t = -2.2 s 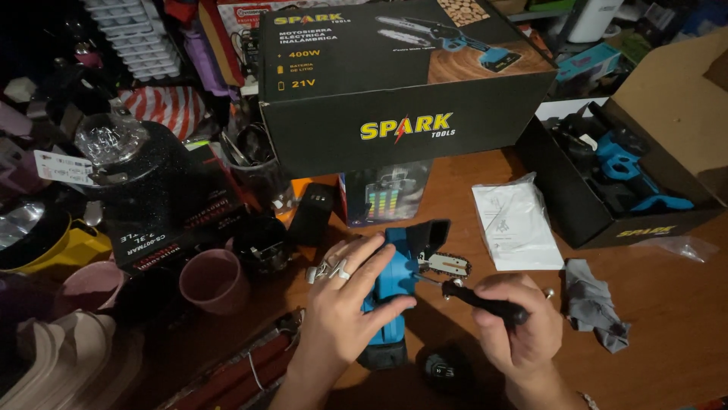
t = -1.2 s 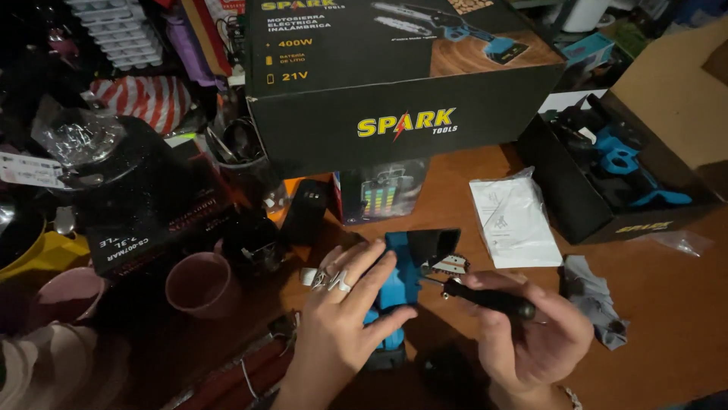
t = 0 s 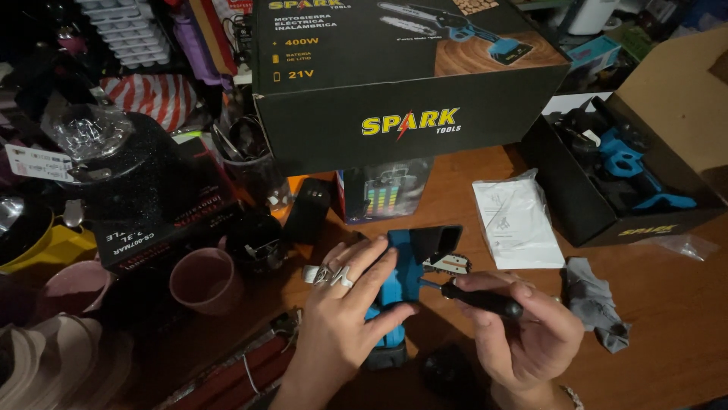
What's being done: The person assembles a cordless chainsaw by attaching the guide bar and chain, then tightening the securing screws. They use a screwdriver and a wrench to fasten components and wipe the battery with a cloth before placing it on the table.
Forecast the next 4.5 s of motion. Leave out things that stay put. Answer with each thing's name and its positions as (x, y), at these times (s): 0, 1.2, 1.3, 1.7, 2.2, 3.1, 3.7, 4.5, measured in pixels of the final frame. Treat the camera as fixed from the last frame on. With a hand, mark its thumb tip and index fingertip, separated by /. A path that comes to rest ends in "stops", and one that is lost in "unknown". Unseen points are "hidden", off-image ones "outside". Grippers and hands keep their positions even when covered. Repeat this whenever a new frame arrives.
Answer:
right hand: (483, 311)/(522, 289) (477, 313)/(515, 289) (479, 309)/(518, 290) (480, 312)/(526, 301) (462, 319)/(522, 321) (458, 314)/(507, 329) (468, 321)/(509, 315) (456, 324)/(503, 327)

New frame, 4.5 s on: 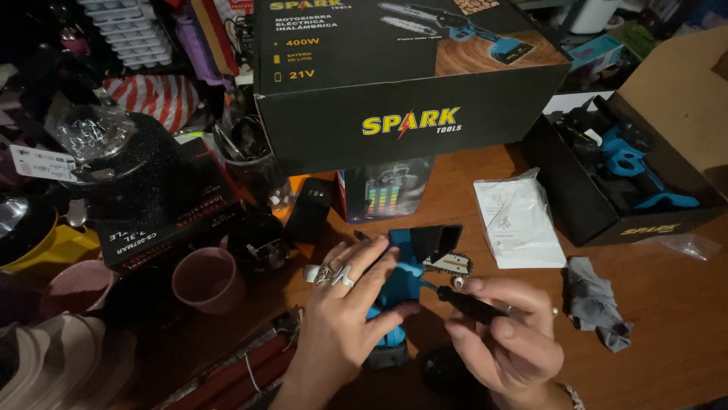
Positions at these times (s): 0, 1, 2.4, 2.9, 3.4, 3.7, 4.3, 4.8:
right hand: (458, 322)/(504, 325) (463, 315)/(515, 325) (475, 317)/(511, 323) (477, 318)/(534, 307) (471, 322)/(523, 330) (470, 331)/(557, 307) (469, 334)/(504, 312) (478, 337)/(490, 318)

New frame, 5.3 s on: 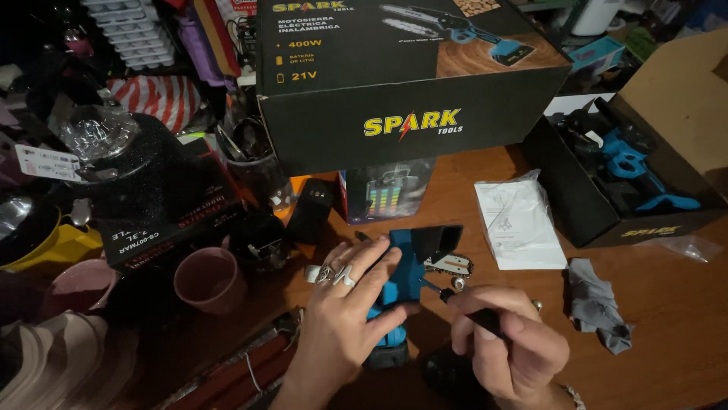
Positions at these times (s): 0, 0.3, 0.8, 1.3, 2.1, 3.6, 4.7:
right hand: (490, 330)/(506, 315) (464, 329)/(501, 326) (461, 329)/(505, 318) (466, 327)/(489, 310) (469, 342)/(484, 320) (461, 324)/(500, 317) (502, 334)/(491, 323)

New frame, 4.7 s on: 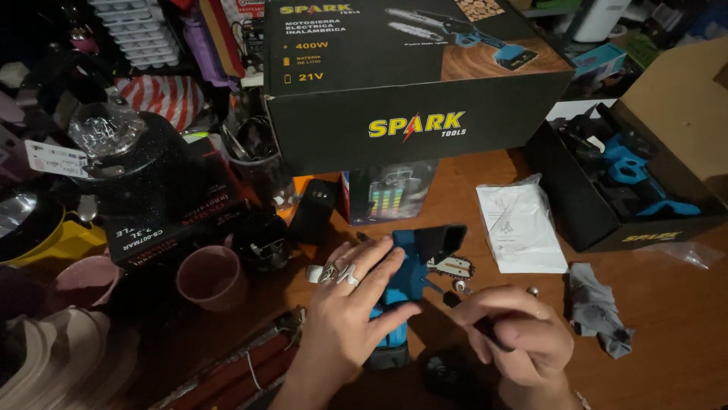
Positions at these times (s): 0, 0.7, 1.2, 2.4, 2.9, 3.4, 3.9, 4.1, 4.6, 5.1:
black-handled screwdriver: (469, 314) (473, 315) (470, 316) (477, 310) (472, 309) (480, 311) (478, 315) (478, 314) (481, 306) (473, 318)
right hand: (505, 336)/(495, 325) (476, 336)/(520, 324) (483, 338)/(494, 310) (499, 328)/(506, 318) (474, 325)/(506, 300) (465, 332)/(520, 285) (461, 328)/(495, 310) (460, 325)/(500, 310) (488, 323)/(485, 288) (456, 331)/(477, 304)

